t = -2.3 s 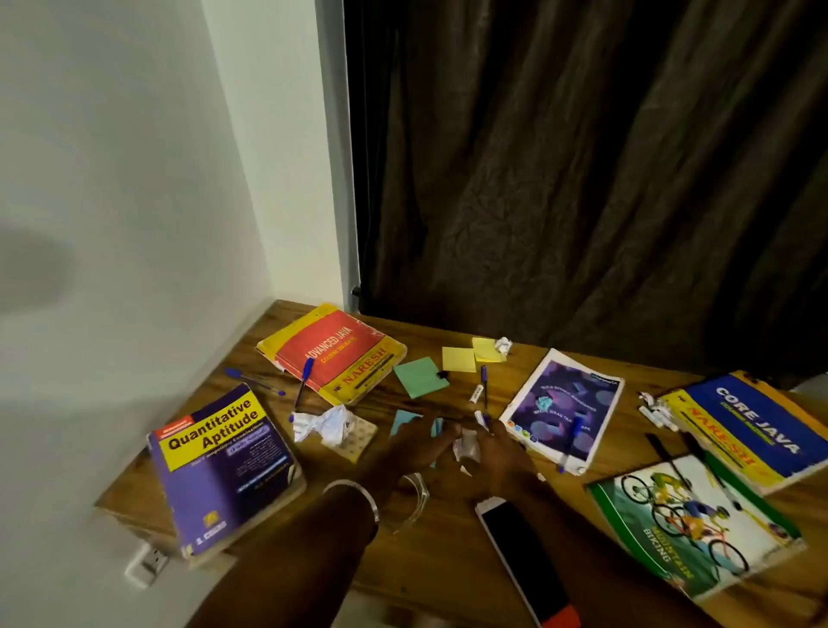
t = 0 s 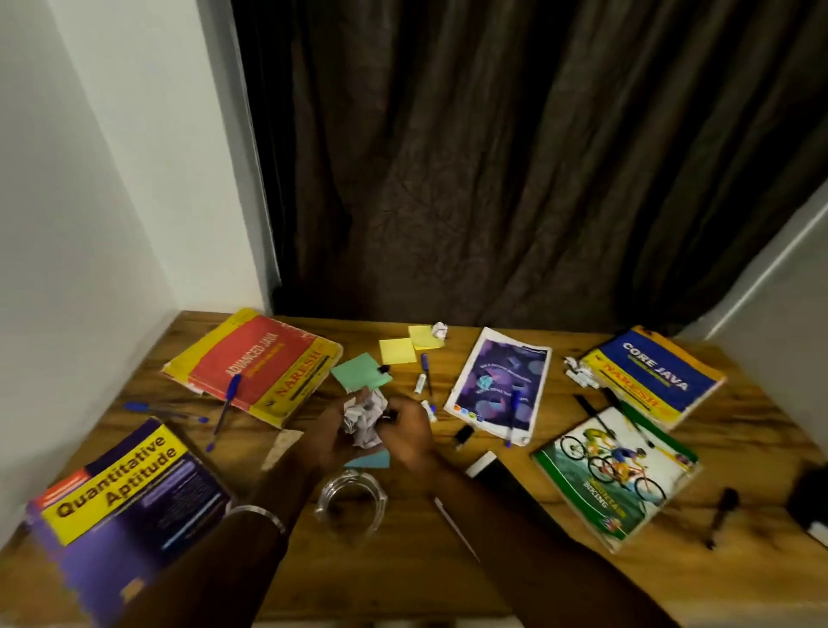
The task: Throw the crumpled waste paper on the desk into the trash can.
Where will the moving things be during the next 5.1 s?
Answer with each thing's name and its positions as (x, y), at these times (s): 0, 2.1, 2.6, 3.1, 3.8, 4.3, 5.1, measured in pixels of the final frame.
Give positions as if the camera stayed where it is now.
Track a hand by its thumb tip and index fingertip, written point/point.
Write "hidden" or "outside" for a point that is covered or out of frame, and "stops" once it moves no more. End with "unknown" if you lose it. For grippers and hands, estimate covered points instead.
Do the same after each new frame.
bunch of crumpled white paper: (365, 416) (444, 382) (402, 369) (398, 360) (440, 387) (456, 429) (472, 527)
left hand: (354, 396)/(366, 401) (434, 351)/(455, 369) (407, 349)/(413, 356) (417, 352)/(413, 353) (439, 358)/(454, 369) (451, 401)/(475, 411) (465, 482)/(489, 510)
right hand: (373, 420)/(368, 410) (449, 364)/(443, 363) (442, 345)/(441, 329) (438, 341)/(434, 337) (462, 379)/(448, 373) (468, 393)/(451, 420) (462, 506)/(458, 500)

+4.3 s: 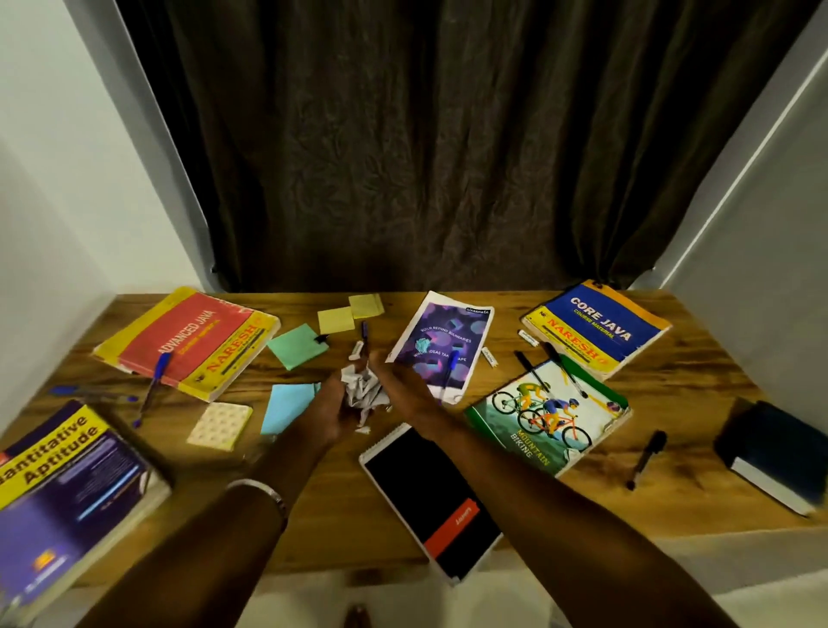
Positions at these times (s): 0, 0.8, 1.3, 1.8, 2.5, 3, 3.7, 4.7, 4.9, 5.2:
bunch of crumpled white paper: (364, 388) (369, 481) (321, 485) (350, 402) (348, 371) (387, 418) (594, 604) outside outside outside
left hand: (362, 362)/(384, 369) (365, 438)/(387, 463) (329, 443)/(350, 449) (355, 371)/(362, 382) (344, 347)/(358, 359) (398, 385)/(413, 394) (604, 537)/(632, 582) outside outside outside
right hand: (367, 351)/(359, 380) (352, 460)/(353, 455) (308, 470)/(309, 456) (373, 367)/(389, 353) (413, 358)/(412, 350) (380, 372)/(381, 382) (611, 567)/(597, 571) outside outside outside

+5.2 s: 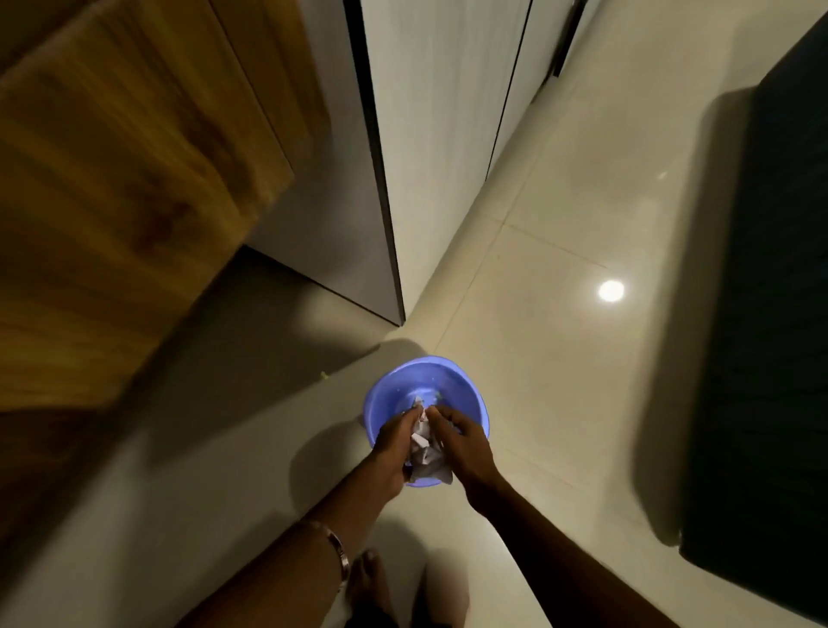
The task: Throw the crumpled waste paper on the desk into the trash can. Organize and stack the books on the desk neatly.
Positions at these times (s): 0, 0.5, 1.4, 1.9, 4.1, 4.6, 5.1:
bunch of crumpled white paper: (427, 449) (425, 423) (422, 449) (422, 449) hidden hidden hidden
left hand: (423, 401)/(438, 421) (417, 391)/(435, 407) (384, 393)/(383, 314) unknown
right hand: (429, 416)/(419, 430) (446, 400)/(431, 411) (406, 389)/(420, 325) unknown

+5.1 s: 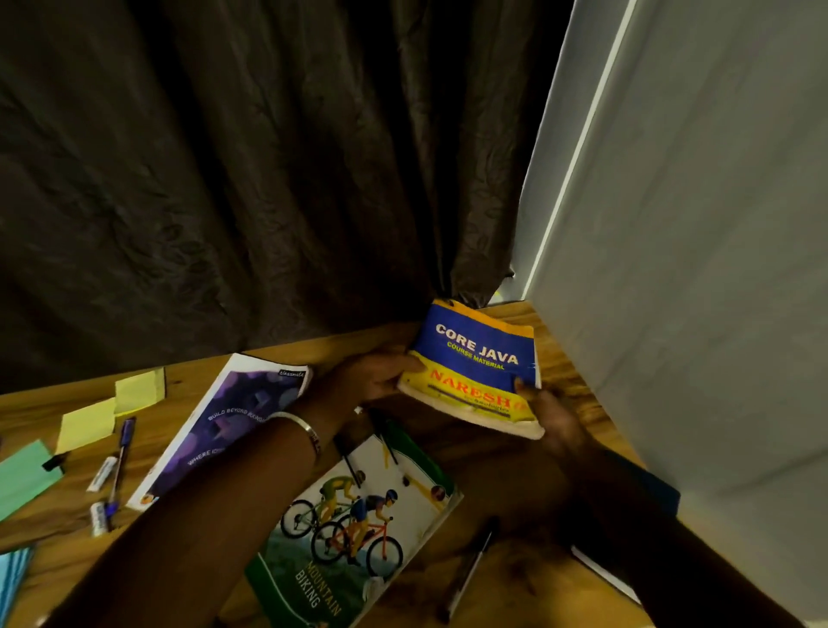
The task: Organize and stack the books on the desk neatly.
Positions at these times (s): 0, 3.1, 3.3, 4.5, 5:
blue and yellow Core Java book: (475, 366) (453, 404) stops
purple notebook with white border: (222, 421) (166, 391) (164, 367) (518, 399) (511, 406)
left hand: (414, 392)/(419, 365) (165, 364)/(176, 344) (157, 347)/(167, 317) (483, 429)/(477, 402) (471, 428)/(466, 403)

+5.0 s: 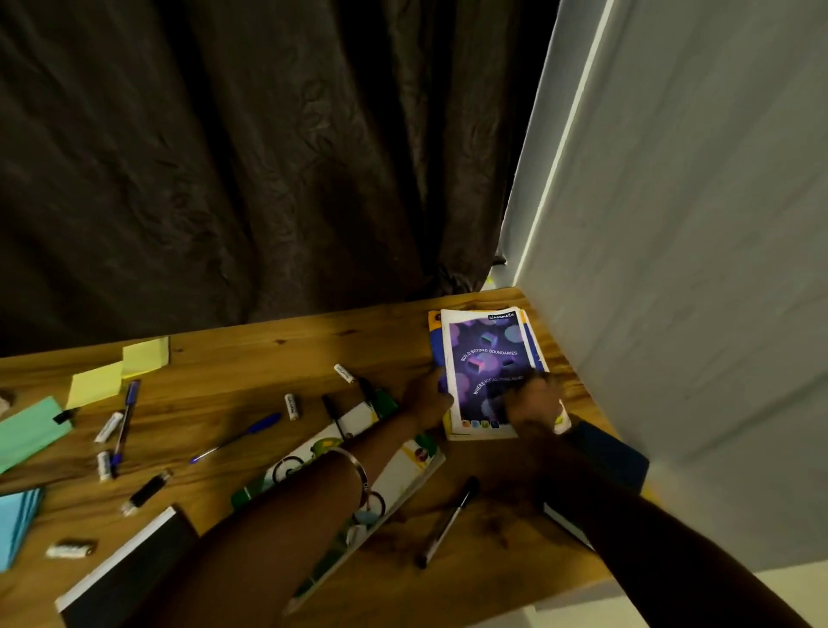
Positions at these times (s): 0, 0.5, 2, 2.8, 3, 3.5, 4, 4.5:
purple notebook with white border: (489, 369) (459, 410) (459, 410) (459, 410) (459, 410) hidden hidden hidden
green Mountain Biking notebook: (343, 486) (334, 491) (334, 483) (380, 475) (403, 441) (497, 361) (494, 361) (501, 367)
left hand: (454, 395)/(452, 374) (302, 432)/(305, 424) (276, 493)/(286, 492) (322, 493)/(337, 483) (352, 472)/(355, 451) (460, 390)/(450, 374) (464, 396)/(455, 384) (474, 398)/(465, 386)
right hand: (505, 390)/(521, 382) (365, 435)/(374, 409) (346, 501)/(371, 487) (410, 474)/(434, 452) (445, 448)/(462, 434) (532, 371)/(531, 363) (526, 378)/(528, 359) (533, 384)/(534, 370)

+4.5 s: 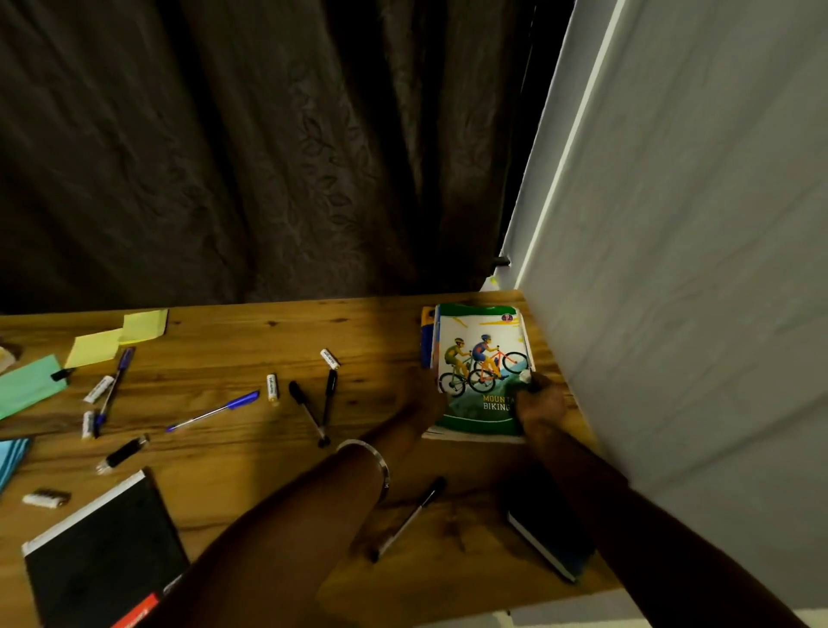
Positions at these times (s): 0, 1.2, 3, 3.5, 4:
green Mountain Biking notebook: (481, 368) (476, 315) stops
black spiral notepad with red stripe: (103, 557) (103, 557) (254, 466) (440, 389) (471, 379)
left hand: (453, 397)/(446, 384) (264, 415)/(260, 406) (206, 454)/(210, 438) (398, 385)/(407, 376) (444, 391)/(445, 377)
right hand: (515, 389)/(519, 375) (309, 420)/(308, 399) (293, 430)/(295, 428) (482, 382)/(479, 372) (501, 382)/(500, 377)

